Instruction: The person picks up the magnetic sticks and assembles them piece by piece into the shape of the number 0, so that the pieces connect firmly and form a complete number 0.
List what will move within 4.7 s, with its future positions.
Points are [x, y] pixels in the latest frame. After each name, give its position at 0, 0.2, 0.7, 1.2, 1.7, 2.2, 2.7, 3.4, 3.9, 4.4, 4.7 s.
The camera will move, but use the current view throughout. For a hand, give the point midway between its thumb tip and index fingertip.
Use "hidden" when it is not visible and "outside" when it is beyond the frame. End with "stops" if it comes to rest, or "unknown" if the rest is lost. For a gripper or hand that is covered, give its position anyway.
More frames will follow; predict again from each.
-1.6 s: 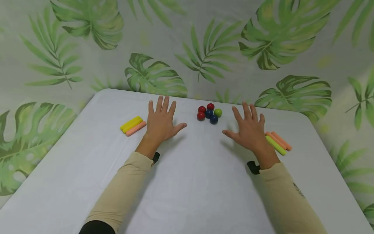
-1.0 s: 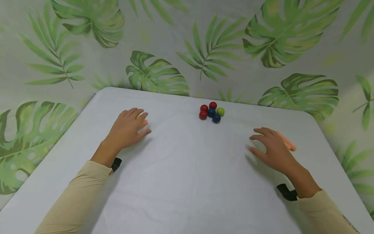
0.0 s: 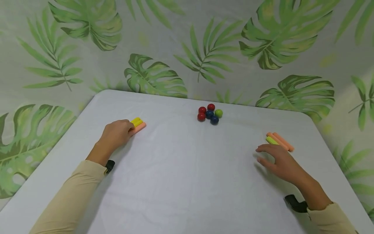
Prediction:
orange magnetic stick: [138, 128] [139, 130] [146, 134] [161, 132] [176, 132] [199, 138] stops
green magnetic ball: [219, 114] [219, 114] [219, 114] [219, 114] [219, 114] [219, 114] [219, 114] [219, 114] [219, 114] [228, 116] [232, 119]
left hand: [136, 134] [136, 135] [145, 135] [162, 130] [177, 131] [199, 135] stops
right hand: [258, 155] [257, 156] [261, 153] [261, 156] [260, 157] [253, 153] [249, 144] [230, 115] [224, 111] [229, 115] [232, 118]

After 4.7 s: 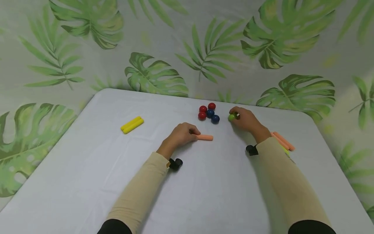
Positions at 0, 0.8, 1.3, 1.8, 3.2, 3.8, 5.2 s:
orange magnetic stick: [202, 137] [203, 137] [203, 136] [204, 133] [217, 134] stops
green magnetic ball: [233, 118] [231, 131] [230, 132] [232, 135] stops
left hand: [201, 136] [201, 136] [202, 134] [203, 130] [215, 132] [214, 131] [200, 118]
right hand: [233, 117] [231, 130] [231, 132] [234, 133] stops

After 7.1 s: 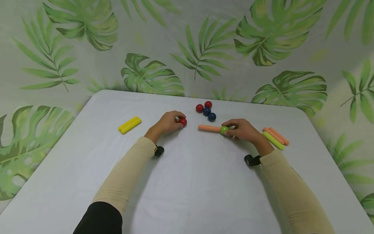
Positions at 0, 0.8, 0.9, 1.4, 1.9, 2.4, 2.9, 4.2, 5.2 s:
red magnetic ball: [183, 122] [189, 124] [189, 124] [193, 126] [193, 126] [189, 126] stops
yellow magnetic stick: [131, 127] [131, 127] [131, 127] [131, 127] [131, 127] [131, 127] [131, 127] [138, 127] [141, 132]
left hand: [187, 122] [192, 124] [192, 124] [196, 126] [196, 126] [192, 126] [190, 125] [138, 125] [142, 130]

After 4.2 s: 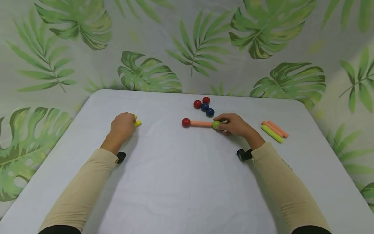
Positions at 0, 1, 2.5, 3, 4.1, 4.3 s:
yellow magnetic stick: [136, 125] [139, 130] [177, 137] [183, 134] [185, 137] [185, 137]
left hand: [137, 123] [140, 128] [181, 129] [186, 127] [183, 129] [182, 128]

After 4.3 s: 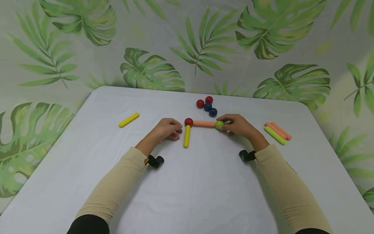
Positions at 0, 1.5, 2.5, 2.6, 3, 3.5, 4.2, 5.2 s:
blue magnetic ball: [213, 112] [213, 112] [213, 112] [213, 112] [213, 112] [213, 113] [225, 116] [208, 148]
left hand: [185, 127] [192, 119] [194, 116] stops
right hand: [220, 124] [221, 123] [223, 119] [223, 119] [222, 120] [217, 110] [224, 115] [210, 148]

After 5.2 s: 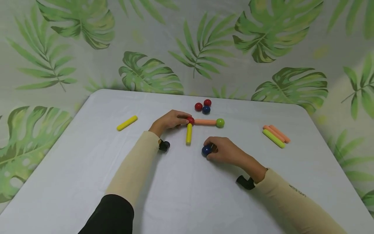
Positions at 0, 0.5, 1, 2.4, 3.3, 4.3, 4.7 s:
blue magnetic ball: [206, 151] [198, 152] [195, 154] [190, 148] [190, 148] [187, 146] [187, 146]
right hand: [208, 151] [200, 153] [197, 154] [206, 130] [218, 123] stops

